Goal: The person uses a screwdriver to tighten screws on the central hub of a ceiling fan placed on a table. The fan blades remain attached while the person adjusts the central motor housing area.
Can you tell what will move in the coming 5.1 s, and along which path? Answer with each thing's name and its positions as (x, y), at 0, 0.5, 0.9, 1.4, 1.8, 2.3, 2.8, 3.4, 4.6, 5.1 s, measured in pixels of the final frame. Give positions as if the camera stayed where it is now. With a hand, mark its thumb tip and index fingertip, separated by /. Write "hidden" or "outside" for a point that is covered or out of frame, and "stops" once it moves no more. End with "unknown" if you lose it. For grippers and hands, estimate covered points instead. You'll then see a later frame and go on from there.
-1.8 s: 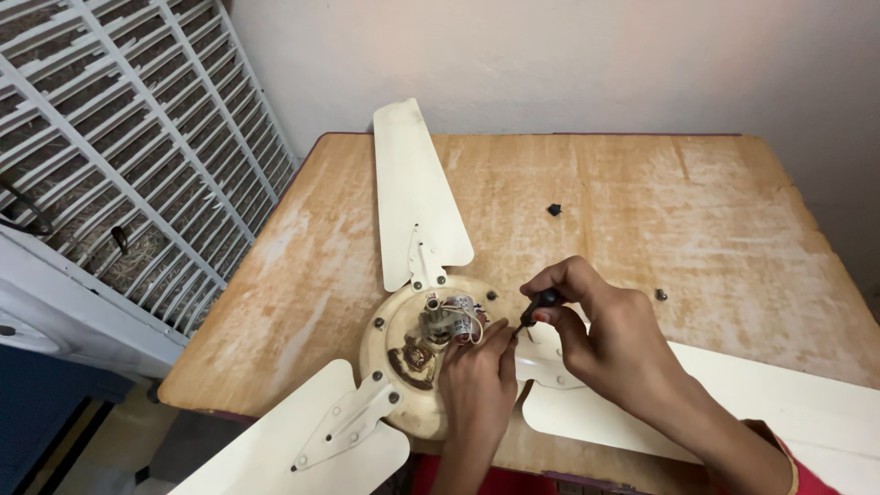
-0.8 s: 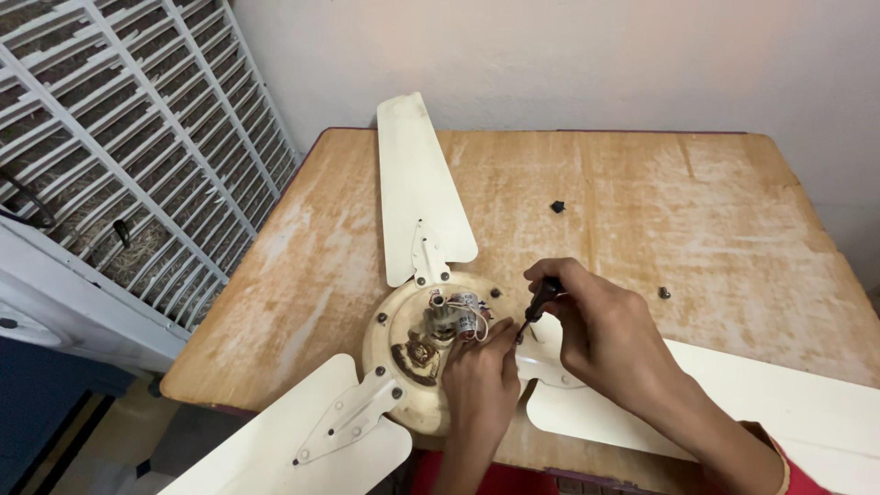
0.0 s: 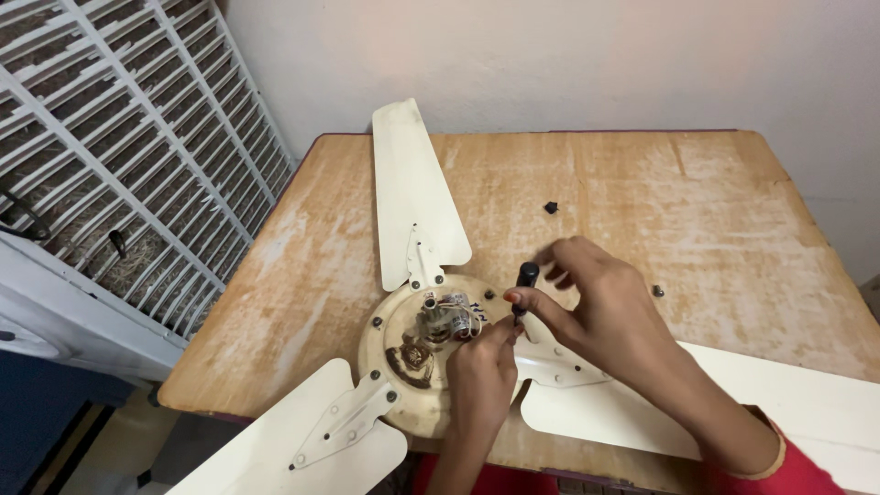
black-handled screwdriver: (524, 290) (527, 299) (522, 302) (523, 303) (525, 302) (518, 311) (516, 314) (522, 318) (518, 311) (512, 307)
right hand: (519, 298)/(543, 274) (513, 294)/(532, 271) (496, 302)/(532, 278) (512, 305)/(534, 286) (507, 315)/(518, 274) (525, 310)/(526, 292) (493, 313)/(538, 296) (552, 318)/(523, 297) (527, 312)/(519, 289) (486, 301)/(534, 296)

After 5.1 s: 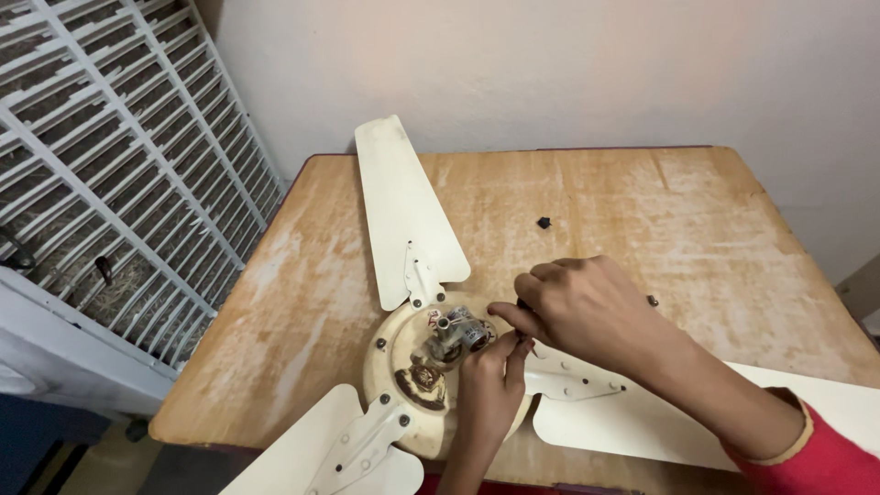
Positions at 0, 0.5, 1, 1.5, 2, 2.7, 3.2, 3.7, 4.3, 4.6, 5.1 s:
black-handled screwdriver: (524, 319) (527, 325) (526, 330) (527, 333) (528, 338) (529, 340) (529, 341) (546, 326) (545, 329) (543, 325) (537, 330)
right hand: (498, 313)/(545, 307) (575, 319)/(521, 313) (507, 313)/(548, 309) (525, 327)/(529, 304) (569, 330)/(540, 327) (548, 336)/(541, 324) (569, 348)/(549, 335) (574, 319)/(579, 313) (568, 326)/(559, 327) (550, 326)/(560, 319) (554, 329)/(558, 325)

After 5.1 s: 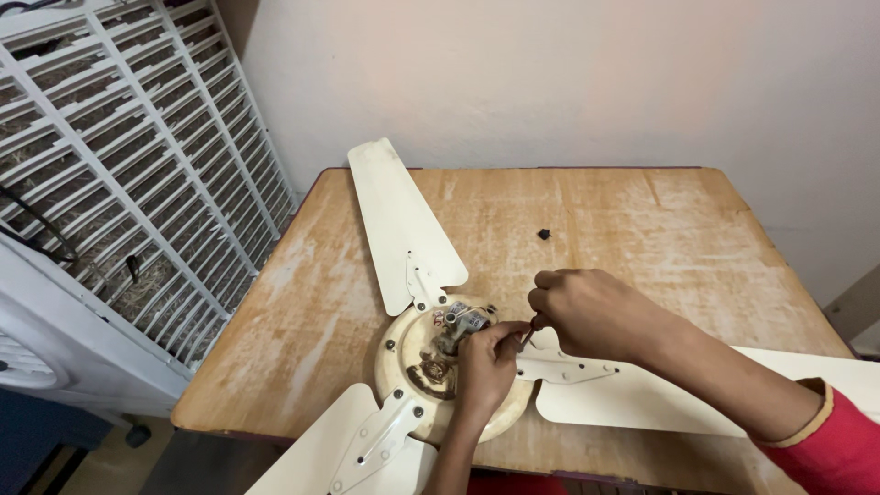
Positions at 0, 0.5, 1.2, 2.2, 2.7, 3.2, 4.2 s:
right hand: (551, 322)/(555, 318) (545, 320)/(555, 314) (549, 319)/(554, 314) (551, 311)/(551, 311) (542, 313)/(545, 303) (552, 309)/(566, 305) (549, 305)/(541, 304)

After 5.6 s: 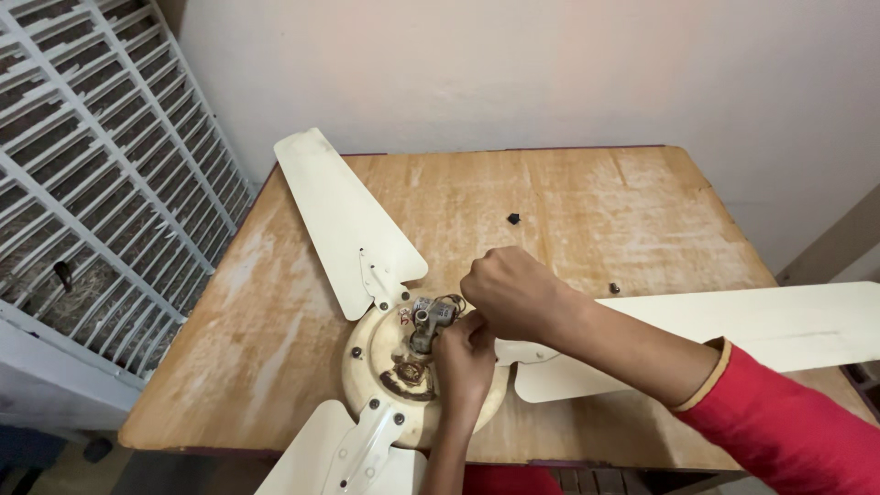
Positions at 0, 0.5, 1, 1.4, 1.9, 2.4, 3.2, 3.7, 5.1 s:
black-handled screwdriver: hidden hidden (569, 278) (659, 246) (634, 255) (618, 258) (627, 258) (585, 260) (537, 291)
small metal screw: (613, 287) (613, 287) (613, 287) (613, 287) (613, 287) (608, 290) (600, 294) (554, 302) hidden
left hand: (491, 326)/(492, 315) (484, 322)/(487, 317) (504, 320)/(499, 304) (532, 336)/(521, 323) (578, 332)/(574, 331) (575, 330)/(573, 334) (580, 329)/(575, 315) (548, 312)/(546, 289) (502, 416)/(479, 344)
right hand: (496, 307)/(498, 298) (491, 322)/(492, 290) (580, 277)/(596, 275) (644, 263)/(659, 274) (642, 280)/(650, 268) (617, 287)/(625, 273) (608, 294)/(628, 285) (562, 297)/(577, 289) (554, 320)/(548, 314)

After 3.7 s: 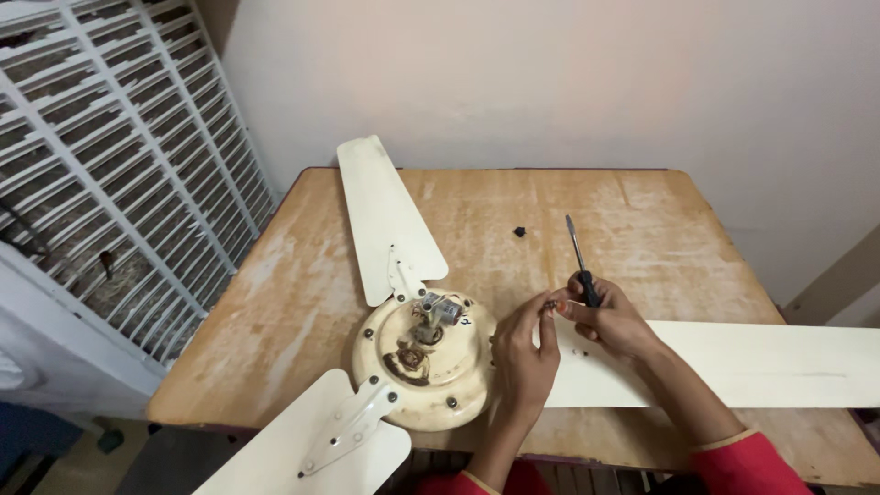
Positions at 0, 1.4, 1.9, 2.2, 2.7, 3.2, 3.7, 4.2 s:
black-handled screwdriver: (583, 268) (538, 298) (534, 309) (527, 307) (534, 306) (530, 307) (521, 321) (517, 326)
left hand: (545, 314)/(544, 292) (501, 412)/(481, 342) (504, 404)/(481, 338) (505, 401)/(486, 345) stops
right hand: (561, 302)/(575, 295) (554, 325)/(549, 320) (548, 336)/(545, 324) (545, 342)/(535, 326) (542, 335)/(543, 324) (542, 334)/(539, 321) (536, 345)/(533, 331) (530, 351)/(523, 339)

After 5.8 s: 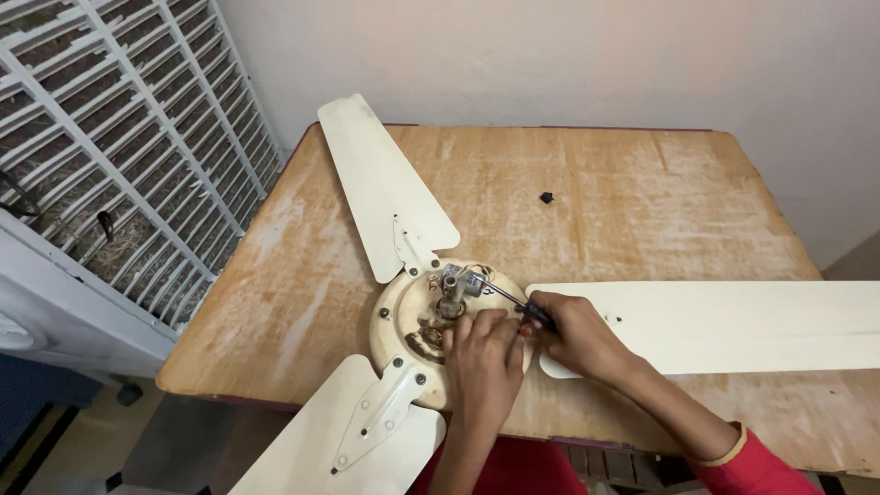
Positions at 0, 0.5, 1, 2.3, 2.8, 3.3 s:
black-handled screwdriver: (525, 307) (535, 293) (569, 295) (546, 322) (543, 322) (534, 322)
right hand: (536, 332)/(534, 320) (529, 331)/(558, 326) (572, 302)/(566, 302) (583, 331)/(569, 318) (581, 329)/(573, 320) (570, 320)/(574, 315)

